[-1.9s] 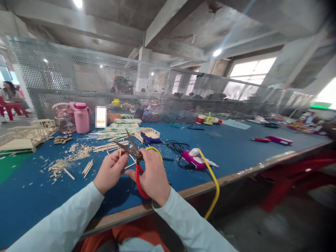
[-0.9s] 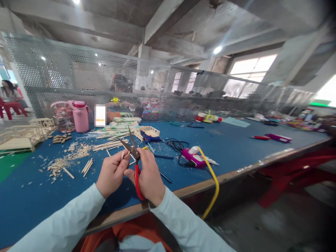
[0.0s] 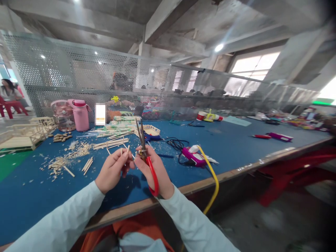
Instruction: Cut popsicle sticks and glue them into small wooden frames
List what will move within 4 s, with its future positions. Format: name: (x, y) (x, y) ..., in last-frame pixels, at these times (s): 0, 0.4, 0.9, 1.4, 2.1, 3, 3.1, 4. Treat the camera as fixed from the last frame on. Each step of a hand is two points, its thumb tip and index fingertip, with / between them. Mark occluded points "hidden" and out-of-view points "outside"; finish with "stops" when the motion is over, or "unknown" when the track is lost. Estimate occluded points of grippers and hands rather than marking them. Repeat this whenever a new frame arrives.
scissors with red and yellow handles: (143, 153) (146, 150) (148, 145) (145, 147) (142, 147) (150, 140) stops
pair of short wooden sticks: (125, 150) (126, 150) (129, 152) (130, 155) (129, 156) (133, 151) (133, 151) (135, 155)
left hand: (129, 152)/(131, 158) (132, 151)/(132, 152) (134, 152)/(131, 161) (135, 154)/(130, 164) (134, 156)/(133, 164) (133, 155)/(137, 157) (134, 155)/(137, 160) (138, 163)/(139, 166)
right hand: (135, 158)/(137, 151) (134, 155)/(138, 145) (136, 146)/(141, 139) (133, 153)/(138, 141) (129, 155)/(134, 143) (137, 142)/(143, 134) (135, 144)/(142, 134) (136, 147)/(143, 136)

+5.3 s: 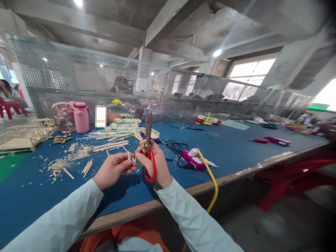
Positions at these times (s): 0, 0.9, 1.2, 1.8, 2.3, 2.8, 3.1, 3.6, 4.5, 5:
scissors with red and yellow handles: (148, 147) (181, 168) (171, 161) (175, 163) stops
blue-handled cutting pliers: (154, 164) (154, 164) (154, 164) (154, 146) (152, 144) (143, 153) (154, 154) (143, 161) (147, 154) (140, 158)
pair of short wooden sticks: (129, 157) (129, 155) (128, 155) (128, 156) (125, 155) (140, 172) (131, 158) (133, 163) (131, 158) (132, 161)
left hand: (136, 160)/(137, 157) (137, 159)/(135, 158) (135, 159)/(134, 157) (134, 159)/(133, 157) (132, 159)/(133, 158) (144, 175)/(147, 181) (137, 162)/(138, 161) (139, 166)/(138, 172) (138, 162)/(139, 164) (137, 163)/(136, 169)
right hand: (136, 153)/(141, 144) (181, 169)/(180, 168) (170, 164)/(170, 162) (159, 154)/(159, 159) (161, 154)/(165, 166) (144, 168)/(139, 152) (158, 167)/(144, 148) (163, 173)/(142, 152) (155, 165)/(138, 152) (158, 166)/(139, 146)

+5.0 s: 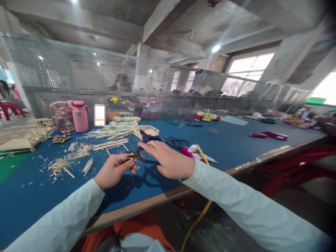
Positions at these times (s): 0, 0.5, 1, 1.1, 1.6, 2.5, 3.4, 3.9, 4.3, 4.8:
scissors with red and yellow handles: (175, 160) (175, 160) (175, 160) (175, 160) (175, 160) (175, 160) (175, 160) (169, 159) (172, 161) (149, 176)
blue-handled cutting pliers: (141, 156) (141, 157) (141, 157) (141, 157) (145, 157) (141, 158) (145, 156) (146, 160) stops
pair of short wooden sticks: (132, 159) (133, 159) (133, 160) (133, 159) (134, 160) (131, 159) (131, 156) (126, 151) (132, 155) (134, 161)
left hand: (138, 161)/(137, 167) (138, 162)/(137, 168) (138, 162)/(136, 171) (139, 162)/(137, 171) (140, 163)/(137, 172) (135, 160)/(134, 168) (136, 159)/(136, 155) (132, 153)/(132, 154) (137, 160)/(139, 158) (138, 167)/(140, 168)
right hand: (159, 163)/(139, 144) (158, 163)/(138, 145) (155, 164)/(139, 148) (155, 164)/(139, 148) (156, 164)/(140, 151) (152, 165)/(139, 149) (144, 160)/(146, 152) (169, 161)/(170, 158) (171, 171)/(169, 157) (154, 178)/(147, 179)

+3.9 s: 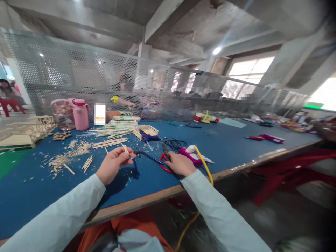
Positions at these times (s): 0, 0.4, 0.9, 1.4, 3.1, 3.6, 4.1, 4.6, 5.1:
scissors with red and yellow handles: (167, 158) (170, 159) (147, 172) (149, 174) (179, 167) (175, 162) stops
pair of short wooden sticks: (125, 149) (131, 153) (133, 159) (133, 162) (110, 149) (111, 148) (112, 147) (113, 146) (115, 152)
partly built wooden stick frame: (115, 147) (115, 147) (115, 147) (115, 147) (115, 147) (121, 156) stops
left hand: (132, 151)/(132, 152) (136, 158)/(138, 157) (137, 165)/(139, 166) (136, 167)/(138, 170) (115, 151)/(113, 151) (117, 154)/(115, 157) (117, 151)/(116, 156) (115, 148)/(116, 149) (119, 155)/(118, 155)
right hand: (167, 160)/(169, 157) (169, 169)/(167, 156) (153, 175)/(145, 176) (154, 181)/(146, 179) (152, 157)/(153, 157) (127, 159)/(125, 161) (130, 160)/(127, 159) (123, 147)/(120, 147) (125, 149)/(125, 150)

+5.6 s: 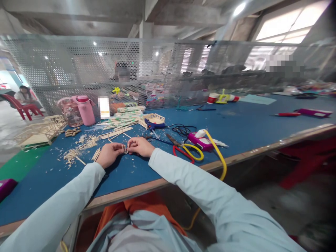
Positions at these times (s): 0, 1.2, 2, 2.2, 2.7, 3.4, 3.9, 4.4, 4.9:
left hand: (127, 150)/(127, 149) (127, 149)/(129, 152) (128, 150)/(127, 154) (128, 150)/(127, 155) (128, 149)/(128, 155) (116, 141)/(115, 145) (118, 140)/(118, 142) (126, 148)/(124, 147) (125, 149)/(126, 147)

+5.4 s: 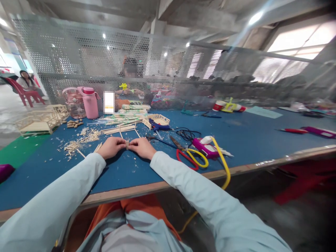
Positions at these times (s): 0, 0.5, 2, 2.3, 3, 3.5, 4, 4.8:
pair of short wooden sticks: (128, 144) (128, 144) (128, 145) (128, 144) (127, 145) (127, 145) (127, 145) (130, 136)
partly built wooden stick frame: (130, 138) (130, 138) (131, 137) (131, 137) (131, 138) (129, 138) (129, 138) (131, 145)
left hand: (127, 145)/(128, 147) (127, 146)/(128, 147) (128, 147)/(127, 151) (130, 146)/(127, 151) (127, 149)/(128, 149) (127, 147)/(127, 148) (125, 145)/(125, 148) (127, 141)/(127, 140)
right hand: (128, 147)/(126, 148) (127, 147)/(127, 148) (128, 148)/(128, 150) (125, 148)/(128, 150) (128, 147)/(129, 151) (125, 149)/(129, 153) (127, 150)/(128, 152) (131, 138)/(129, 140)

